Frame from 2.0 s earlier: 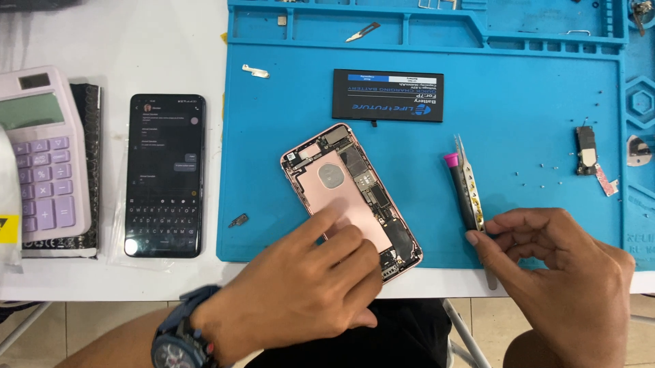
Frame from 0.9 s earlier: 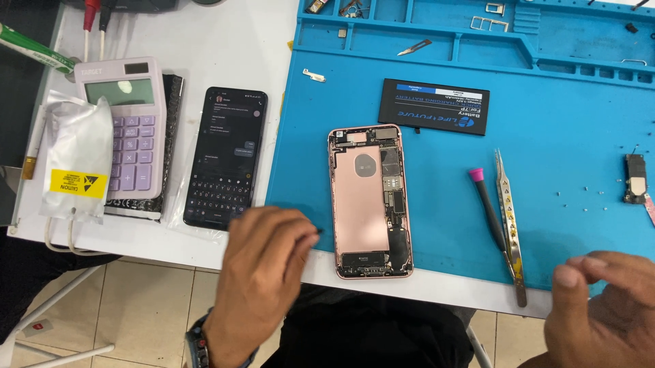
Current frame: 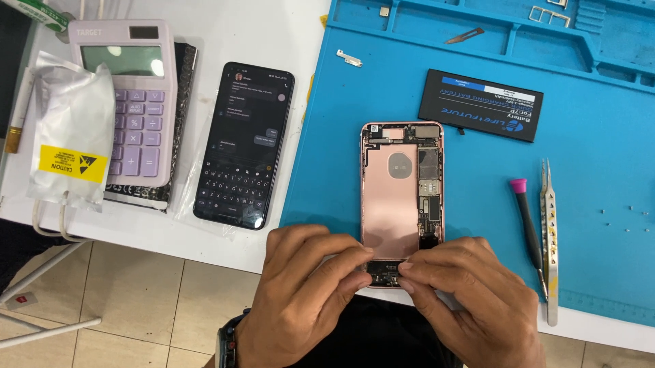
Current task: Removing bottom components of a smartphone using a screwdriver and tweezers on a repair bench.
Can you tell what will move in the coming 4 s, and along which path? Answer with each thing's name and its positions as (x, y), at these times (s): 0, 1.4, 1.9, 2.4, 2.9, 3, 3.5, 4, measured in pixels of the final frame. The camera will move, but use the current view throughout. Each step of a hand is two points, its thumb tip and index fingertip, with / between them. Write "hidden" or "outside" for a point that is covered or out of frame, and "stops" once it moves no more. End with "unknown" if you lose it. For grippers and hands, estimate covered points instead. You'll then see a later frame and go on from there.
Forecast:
left hand: (369, 274)/(365, 250) (382, 285)/(376, 282) (385, 313)/(372, 277) (380, 285)/(366, 277) (380, 287)/(366, 272) (380, 286)/(366, 272) (375, 285)/(366, 278) (375, 280)/(363, 280)
right hand: (397, 279)/(405, 272) (388, 301)/(391, 290) (398, 282)/(393, 274) (381, 284)/(382, 279) (393, 288)/(397, 281) (398, 285)/(405, 282) (390, 291)/(399, 286) (390, 288)/(400, 289)

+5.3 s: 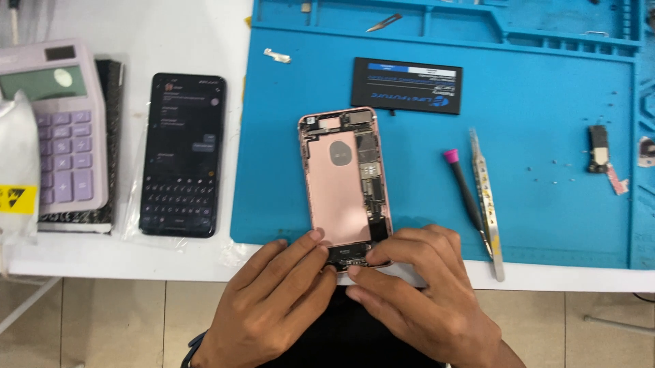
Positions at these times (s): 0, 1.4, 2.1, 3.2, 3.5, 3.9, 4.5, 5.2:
black screwdriver with pink cap: (469, 200) (653, 218) (633, 223) (466, 270) (466, 270) (445, 286) (416, 289) (411, 288)
left hand: (333, 272)/(332, 276) (360, 288)/(344, 269) (356, 292)/(343, 272) (340, 278)/(339, 269) (337, 282)/(336, 269) (333, 281)/(323, 252) (330, 271)/(315, 249) (329, 269)/(321, 256)
right hand: (351, 285)/(357, 272) outside (603, 213)/outside (434, 262)/(506, 252) (435, 261)/(505, 253) (419, 284)/(482, 276) (391, 294)/(435, 281) (386, 294)/(422, 271)

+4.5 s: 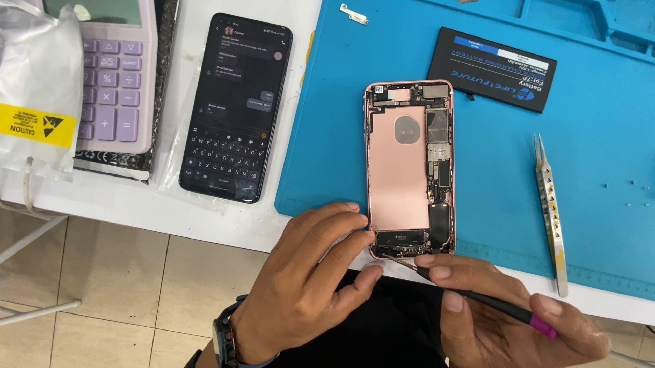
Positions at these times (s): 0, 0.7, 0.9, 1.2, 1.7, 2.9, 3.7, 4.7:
black screwdriver with pink cap: (479, 297) (469, 295) (471, 295) (478, 296) (488, 293) (428, 301) (445, 293) (440, 280)
left hand: (382, 263)/(371, 237) (382, 260)/(376, 245) (387, 262)/(380, 244) (386, 263)/(378, 244) (388, 262)/(382, 247) (384, 254)/(377, 249) stops
right hand: (447, 298)/(518, 295) (437, 295)/(503, 282) (437, 293)/(515, 302) (448, 295)/(531, 305) (457, 290)/(538, 297) (386, 364)/(400, 265) (414, 303)/(437, 288) (402, 289)/(480, 278)

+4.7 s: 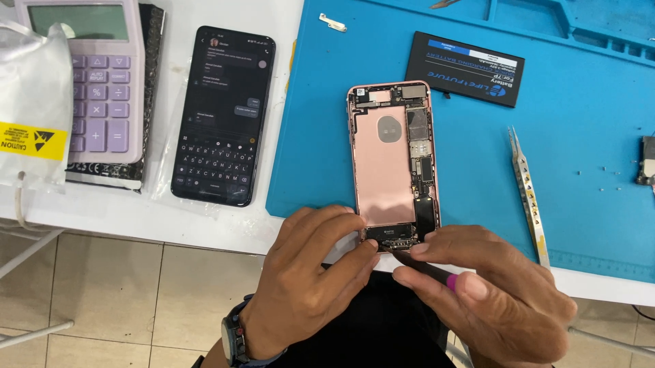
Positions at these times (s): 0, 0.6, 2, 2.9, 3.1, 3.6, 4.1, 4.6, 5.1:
black screwdriver with pink cap: (424, 268) (418, 270) outside (491, 267) (486, 267) (484, 268) (479, 271) (480, 275) (452, 275)
left hand: (374, 247)/(369, 246) (381, 251)/(375, 244) (382, 256)/(376, 243) (387, 262)/(373, 248) (389, 258)/(375, 246) (381, 252)/(374, 247) (381, 247)/(375, 246) (393, 257)/(377, 241) (384, 255)/(365, 239)
right hand: (391, 281)/(456, 260) (383, 284)/(440, 277) outside (449, 259)/(552, 259) (445, 261)/(544, 260) (439, 266)/(533, 263) (427, 269)/(518, 276) (430, 273)/(532, 282) (415, 280)/(500, 292)

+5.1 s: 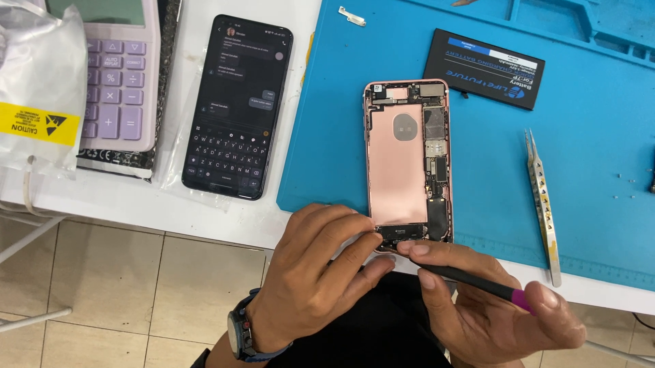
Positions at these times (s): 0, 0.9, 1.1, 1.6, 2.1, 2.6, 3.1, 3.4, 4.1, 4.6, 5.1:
black screwdriver with pink cap: (466, 277) (398, 277) (402, 284) (404, 273) (463, 255) (437, 263) (402, 264) (415, 261) (406, 267) outside outside
left hand: (396, 255)/(377, 238) (385, 250)/(375, 237) (383, 249)/(374, 234) (391, 247)/(377, 233) (396, 247)/(377, 230) (392, 242)/(375, 229) (391, 247)/(373, 235) (390, 249)/(372, 229) (390, 245)/(372, 226) (397, 250)/(379, 232) (397, 251)/(376, 234)
right hand: (426, 281)/(519, 296) (378, 301)/(383, 264) (393, 308)/(379, 282) (412, 294)/(407, 284) (403, 249)/(395, 226) (390, 266)/(475, 260) (420, 284)/(409, 258) (411, 266)/(409, 269) (387, 273)/(411, 263) outside outside

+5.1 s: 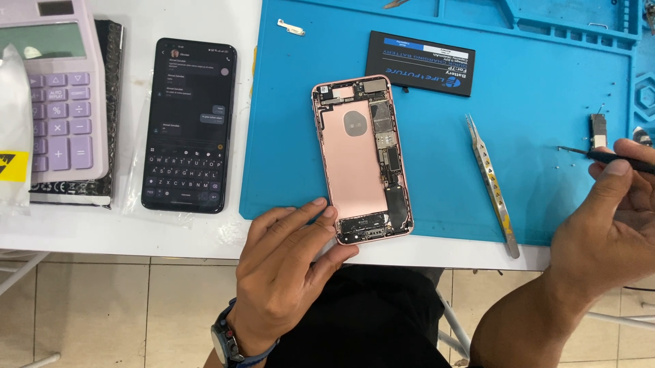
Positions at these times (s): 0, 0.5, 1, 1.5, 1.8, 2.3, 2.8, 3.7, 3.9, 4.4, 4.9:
black screwdriver with pink cap: (626, 162) (622, 164) (613, 178) (461, 242) (458, 244) (453, 246) (451, 250) (413, 255) (432, 247) (443, 213) (440, 215)
left hand: (356, 245)/(332, 232) (355, 246)/(334, 233) (356, 246)/(334, 233) (372, 255)/(357, 238) (364, 250)/(355, 246) (361, 247)/(352, 246) (359, 244)/(348, 246) (363, 246)/(346, 235) (360, 245)/(345, 234) (359, 240)/(347, 234) (360, 239)/(347, 235)
right hand: (628, 164)/(629, 148) (632, 170)/(633, 152) (636, 185)/(631, 170) (455, 247)/(520, 225) (452, 248)/(518, 227) (445, 247)/(512, 230) (436, 251)/(512, 234) (396, 259)/(447, 259) (412, 258)/(476, 249) (424, 209)/(494, 187) (421, 213)/(490, 193)

